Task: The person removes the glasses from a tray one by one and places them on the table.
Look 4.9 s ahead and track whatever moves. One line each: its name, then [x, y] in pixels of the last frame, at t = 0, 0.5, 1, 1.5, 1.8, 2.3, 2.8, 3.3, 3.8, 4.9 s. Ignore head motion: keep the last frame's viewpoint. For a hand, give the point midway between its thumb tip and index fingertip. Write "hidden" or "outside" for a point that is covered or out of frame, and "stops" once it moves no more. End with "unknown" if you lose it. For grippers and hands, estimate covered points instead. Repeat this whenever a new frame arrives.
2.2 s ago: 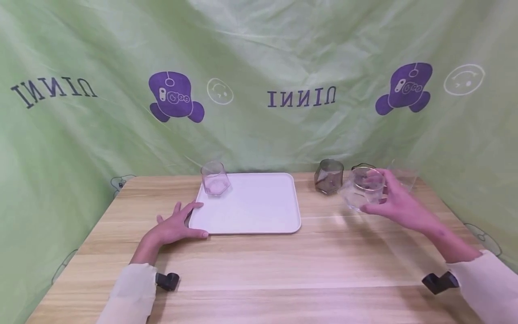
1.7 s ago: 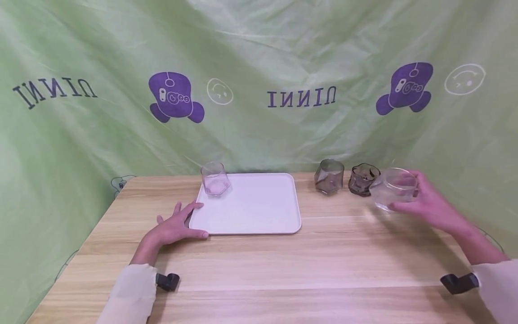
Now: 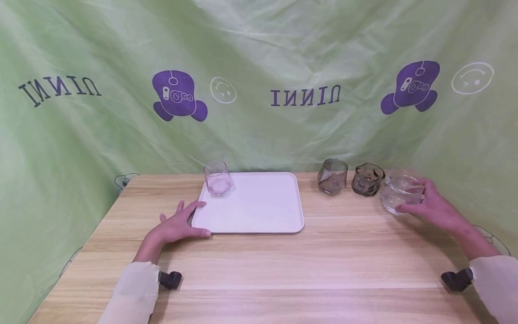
right hand: [407, 194] [407, 194] [413, 189] [409, 173] [387, 173] [342, 180] [295, 183] [262, 180] [242, 178] [219, 178]

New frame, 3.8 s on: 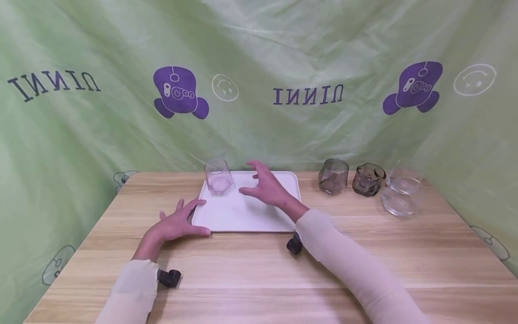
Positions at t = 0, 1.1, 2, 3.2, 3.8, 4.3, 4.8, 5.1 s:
pink-tinted faceted glass: [219, 176] [219, 176] [218, 175] [221, 174] [231, 172] [264, 176] [296, 183] [315, 187]
right hand: [243, 177] [220, 176] [217, 174] [219, 172] [229, 170] [262, 174] [296, 181] [315, 187]

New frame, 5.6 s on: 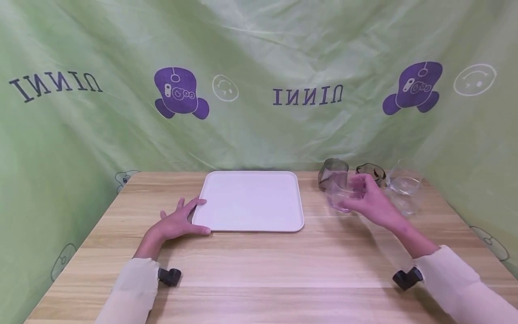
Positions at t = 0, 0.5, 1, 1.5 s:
pink-tinted faceted glass: [344, 193] [357, 195] stops
right hand: [347, 192] [359, 193] [363, 196] [365, 197]

